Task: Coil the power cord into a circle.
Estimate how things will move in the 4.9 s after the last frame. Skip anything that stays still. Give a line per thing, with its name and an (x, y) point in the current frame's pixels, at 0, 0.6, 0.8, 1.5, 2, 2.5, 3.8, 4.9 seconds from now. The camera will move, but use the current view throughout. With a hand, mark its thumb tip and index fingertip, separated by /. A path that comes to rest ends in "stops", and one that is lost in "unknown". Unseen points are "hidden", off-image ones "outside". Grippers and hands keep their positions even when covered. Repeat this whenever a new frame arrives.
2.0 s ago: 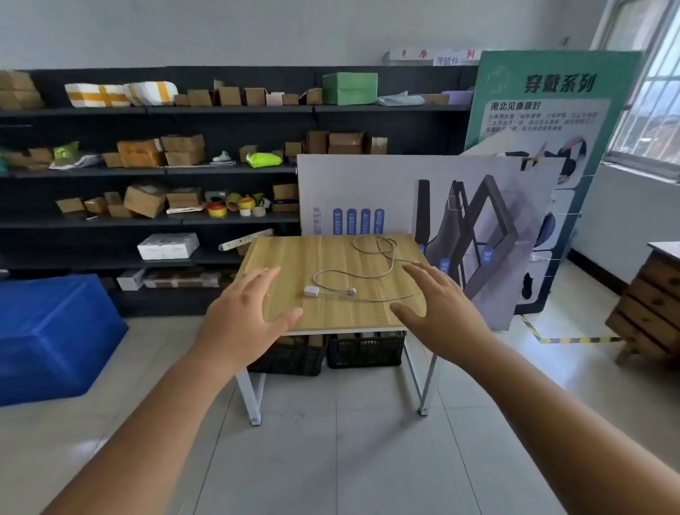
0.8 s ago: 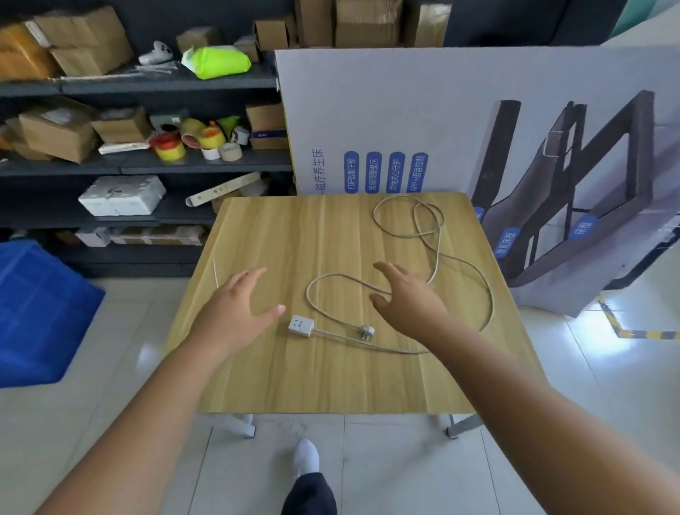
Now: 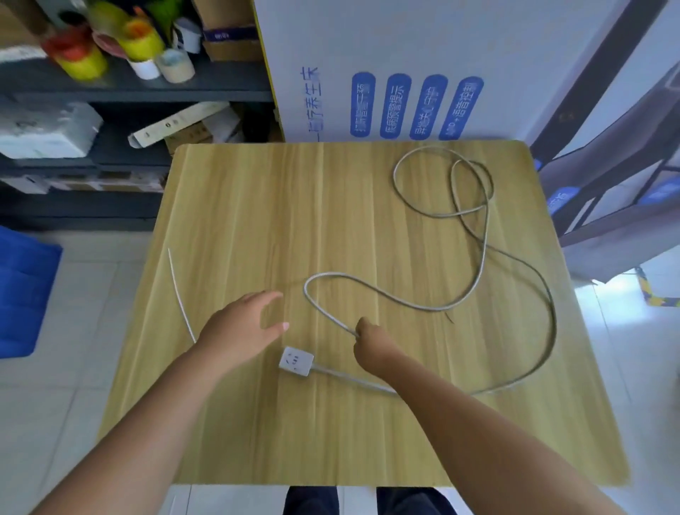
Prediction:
grey power cord with white socket: (441, 303) (579, 194) (534, 207) (581, 71) (605, 12) (597, 162) (591, 148) outside
left hand: (286, 320)/(280, 289) (463, 177)/(412, 136) (494, 78)/(460, 27) unknown

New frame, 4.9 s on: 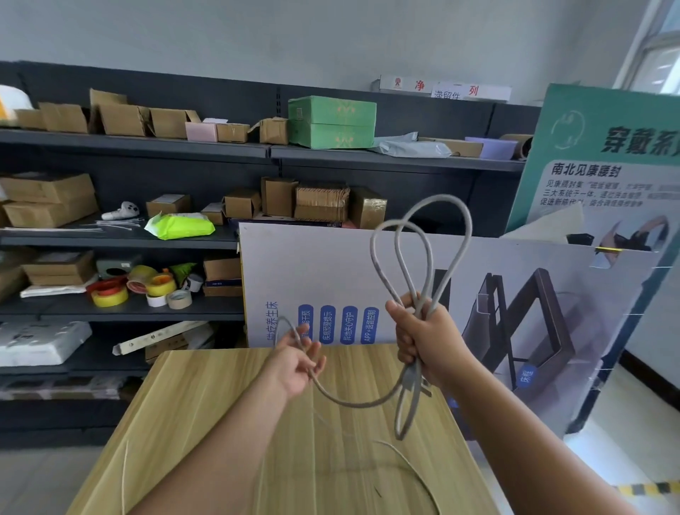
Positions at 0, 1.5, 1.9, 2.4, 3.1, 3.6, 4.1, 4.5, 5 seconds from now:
grey power cord with white socket: (409, 324) (398, 317) (393, 317) (431, 299) (421, 341) (406, 341) (433, 334) (417, 340) (396, 321)
left hand: (314, 367)/(316, 333) (348, 287)/(349, 282) (365, 279)/(349, 303) (359, 397)/(368, 405) (367, 350)/(388, 296) (335, 330)/(339, 305) (374, 378)/(381, 380) (364, 289)/(364, 286) (356, 300)/(347, 323)
right hand: (388, 303)/(396, 314) (368, 322)/(374, 322) (366, 319)/(375, 322) (407, 274)/(420, 279) (410, 314)/(406, 318) (387, 311)/(397, 320) (414, 316)/(413, 313) (398, 328)/(394, 326) (369, 318)/(372, 324)

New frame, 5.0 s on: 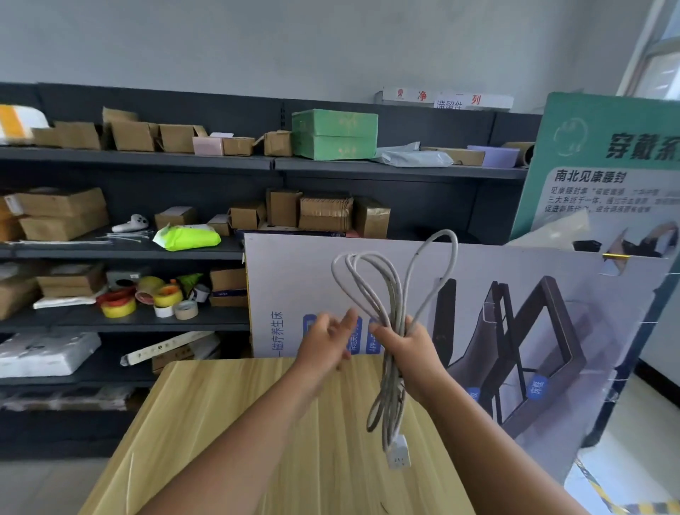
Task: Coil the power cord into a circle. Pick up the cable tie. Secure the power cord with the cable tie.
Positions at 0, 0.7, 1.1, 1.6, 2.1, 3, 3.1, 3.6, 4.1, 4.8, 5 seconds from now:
grey power cord with white socket: (396, 329) (393, 350) (363, 356) (363, 362) (340, 395) outside outside outside outside (269, 396) (287, 385)
white cable tie: (129, 488) (129, 488) (129, 488) (129, 488) (129, 488) (129, 488) (129, 488) (33, 482) (64, 417) (331, 378) (368, 376)
left hand: (356, 308)/(348, 332) (307, 327)/(316, 340) (356, 325)/(365, 326) (389, 392)/(356, 336) (324, 412)/(321, 395) (110, 508)/outside outside outside (103, 514)/outside (291, 387)/(289, 394) (308, 374)/(305, 386)
right hand: (370, 326)/(373, 332) (371, 344)/(381, 348) (349, 338)/(338, 334) (344, 346)/(355, 358) (342, 361)/(345, 375) (146, 506)/(143, 507) outside outside (150, 503)/(156, 494) (295, 389)/(299, 390) (325, 379)/(322, 380)

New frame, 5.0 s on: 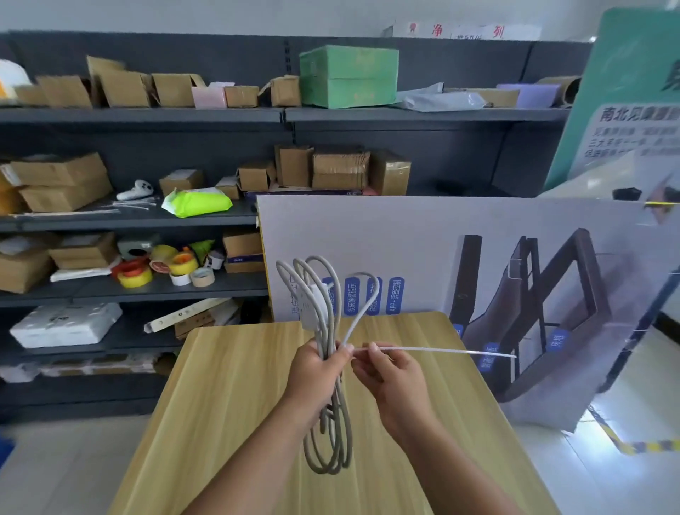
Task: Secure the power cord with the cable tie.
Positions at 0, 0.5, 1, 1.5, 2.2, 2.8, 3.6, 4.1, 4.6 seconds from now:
grey power cord with white socket: (328, 356) (363, 357) (379, 369) (372, 365) (363, 362) (356, 361) (355, 369) (361, 375) (359, 367)
white cable tie: (436, 350) (507, 363) (464, 359) (473, 358) (379, 430) (393, 420) (409, 366) (400, 343) (402, 347)
left hand: (350, 344)/(346, 356) (396, 350)/(390, 366) (416, 377)/(412, 375) (398, 358)/(414, 360) unknown
right hand: (368, 348)/(365, 350) (382, 345)/(388, 345) (383, 352)/(358, 353) (401, 346)/(378, 342) (346, 364)/(332, 333) (344, 358)/(338, 355) (415, 334)/(414, 333) (470, 314)/(462, 334) (407, 339)/(404, 350)

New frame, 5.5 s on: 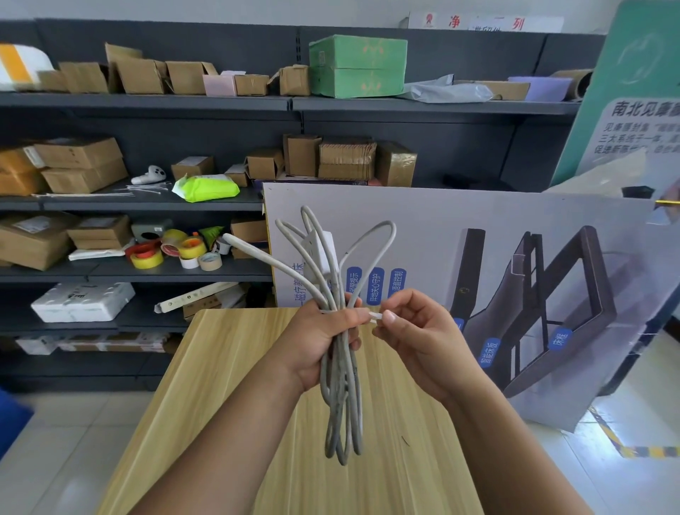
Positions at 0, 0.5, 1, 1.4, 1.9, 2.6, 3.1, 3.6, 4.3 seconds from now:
white cable tie: (372, 315) (363, 318) (369, 326) (366, 320) (362, 312) (396, 315) (409, 309) (405, 315) (420, 322)
left hand: (370, 316)/(361, 310) (371, 317)/(357, 309) (374, 321)/(360, 314) (370, 317)/(358, 312) (364, 313)/(352, 305) (364, 314)/(351, 301) (372, 311)/(366, 301) (367, 319)/(359, 304) (357, 322)/(357, 315)
right hand: (385, 316)/(380, 311) (382, 325)/(390, 305) (378, 331)/(386, 317) (365, 329)/(368, 317) (376, 315)/(382, 325) (371, 310)/(369, 314) (383, 305)/(381, 315) (371, 315)/(376, 324) (418, 315)/(414, 326)

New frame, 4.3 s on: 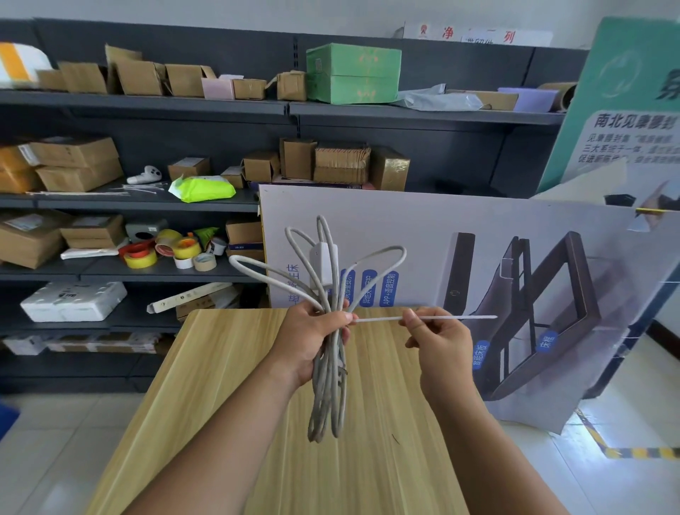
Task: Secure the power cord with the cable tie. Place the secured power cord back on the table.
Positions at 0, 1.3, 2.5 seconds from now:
grey power cord with white socket: (330, 322) (351, 332) (332, 454)
white cable tie: (409, 317) (362, 306) (335, 453)
left hand: (349, 317)/(349, 311) (256, 307)/(287, 309) (281, 460)/(283, 442)
right hand: (407, 311)/(403, 321) (408, 339)/(404, 324) (381, 440)/(379, 435)

